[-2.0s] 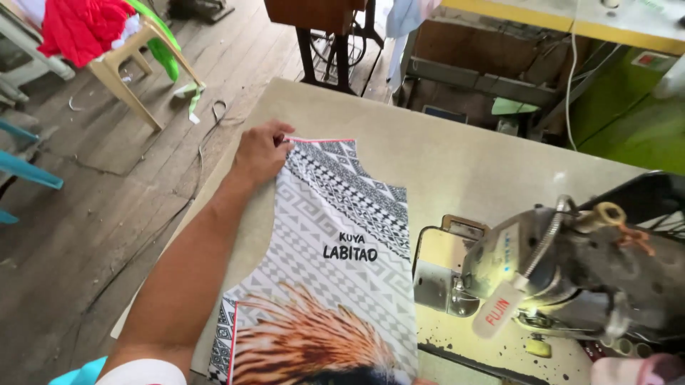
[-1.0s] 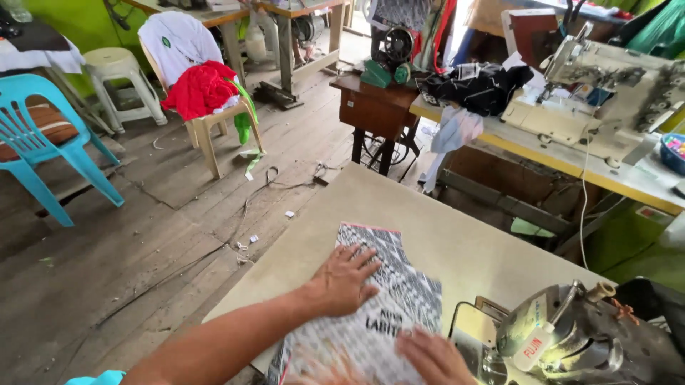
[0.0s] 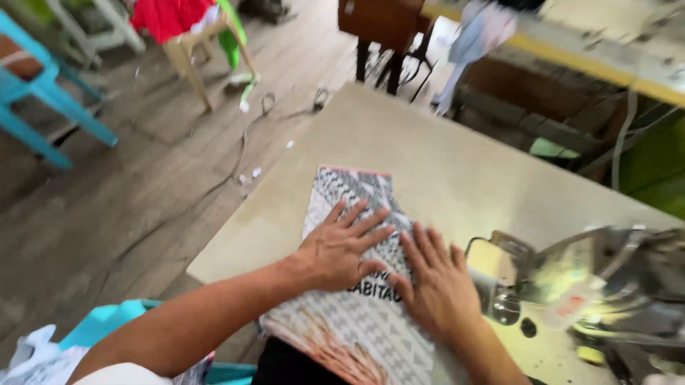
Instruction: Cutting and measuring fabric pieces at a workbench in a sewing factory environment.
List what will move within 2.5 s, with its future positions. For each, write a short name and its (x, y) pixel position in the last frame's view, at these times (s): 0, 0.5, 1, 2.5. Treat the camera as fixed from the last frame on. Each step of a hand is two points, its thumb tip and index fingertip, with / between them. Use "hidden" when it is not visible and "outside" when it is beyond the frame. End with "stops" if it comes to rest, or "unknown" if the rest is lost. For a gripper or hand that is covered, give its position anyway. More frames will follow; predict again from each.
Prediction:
patterned grey and white shirt panel: (355, 291) (349, 296) (338, 278) (350, 274)
left hand: (386, 265)/(393, 226) (346, 229)/(348, 184) (360, 239)/(367, 202) (406, 254)/(418, 226)
right hand: (392, 282)/(405, 239) (392, 283)/(404, 240) (396, 253)/(410, 215) outside/(387, 370)

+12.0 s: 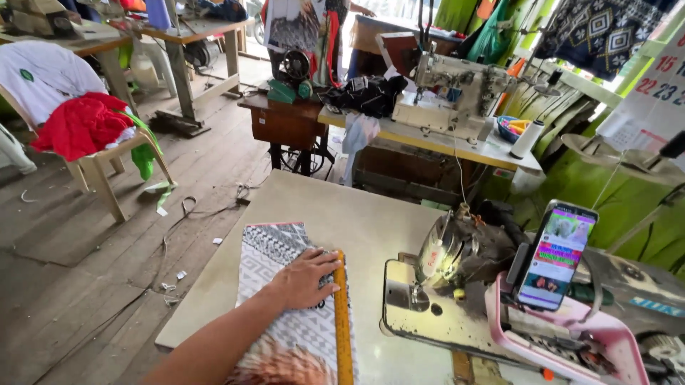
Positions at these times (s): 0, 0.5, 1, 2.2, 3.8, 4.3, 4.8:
yellow ruler: (342, 326) (344, 321) (341, 334) (349, 351) (351, 339) (349, 323) (361, 330)
left hand: (338, 290)/(342, 267) (339, 297)/(341, 271) (339, 307)/(340, 279) (341, 313)/(341, 282) (341, 311)/(342, 280) (341, 315)/(342, 283) (332, 309)/(338, 279)

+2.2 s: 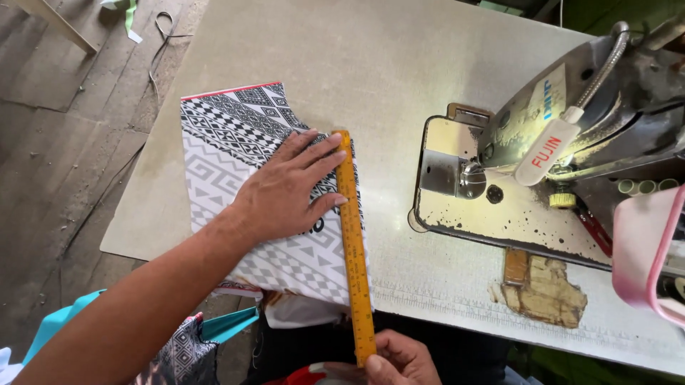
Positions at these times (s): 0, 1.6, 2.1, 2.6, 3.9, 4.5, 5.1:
yellow ruler: (354, 246) (355, 245) (353, 219) (372, 229) (372, 229) (364, 246) (364, 247)
left hand: (344, 200)/(345, 153) (344, 197)/(347, 151) (345, 200)/(348, 153) (335, 185)/(344, 143) (356, 205)/(356, 156) stops

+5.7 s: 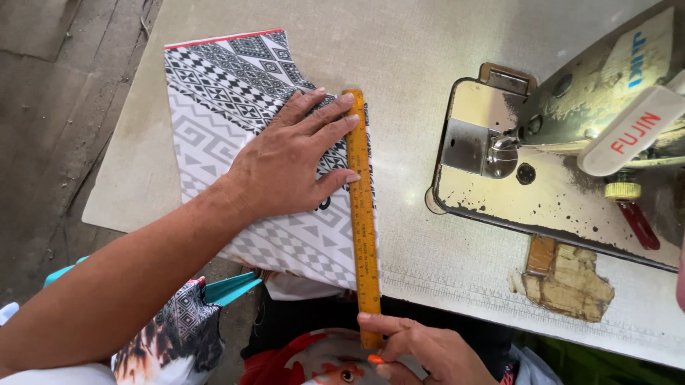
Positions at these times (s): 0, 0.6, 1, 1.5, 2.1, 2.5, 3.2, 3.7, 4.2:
small orange marking chalk: (376, 359) (381, 364) (412, 234) (371, 192) (370, 180) (362, 121) (385, 154) (366, 178) (359, 109)
left hand: (356, 176)/(356, 115) (356, 178)/(356, 117) (360, 193)/(355, 117) stops
right hand: (379, 362)/(390, 364) (388, 367)/(392, 365) (419, 246)/(412, 226) (375, 190)/(375, 197) (374, 176)/(369, 182) (366, 115)/(365, 122) (385, 155)/(385, 154) (374, 177)/(368, 181) (367, 104)/(362, 110)

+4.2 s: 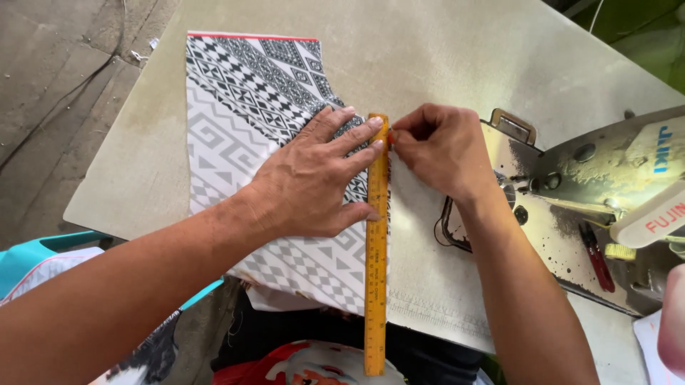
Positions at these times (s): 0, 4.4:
left hand: (381, 219)/(384, 139) (367, 181)/(383, 144)

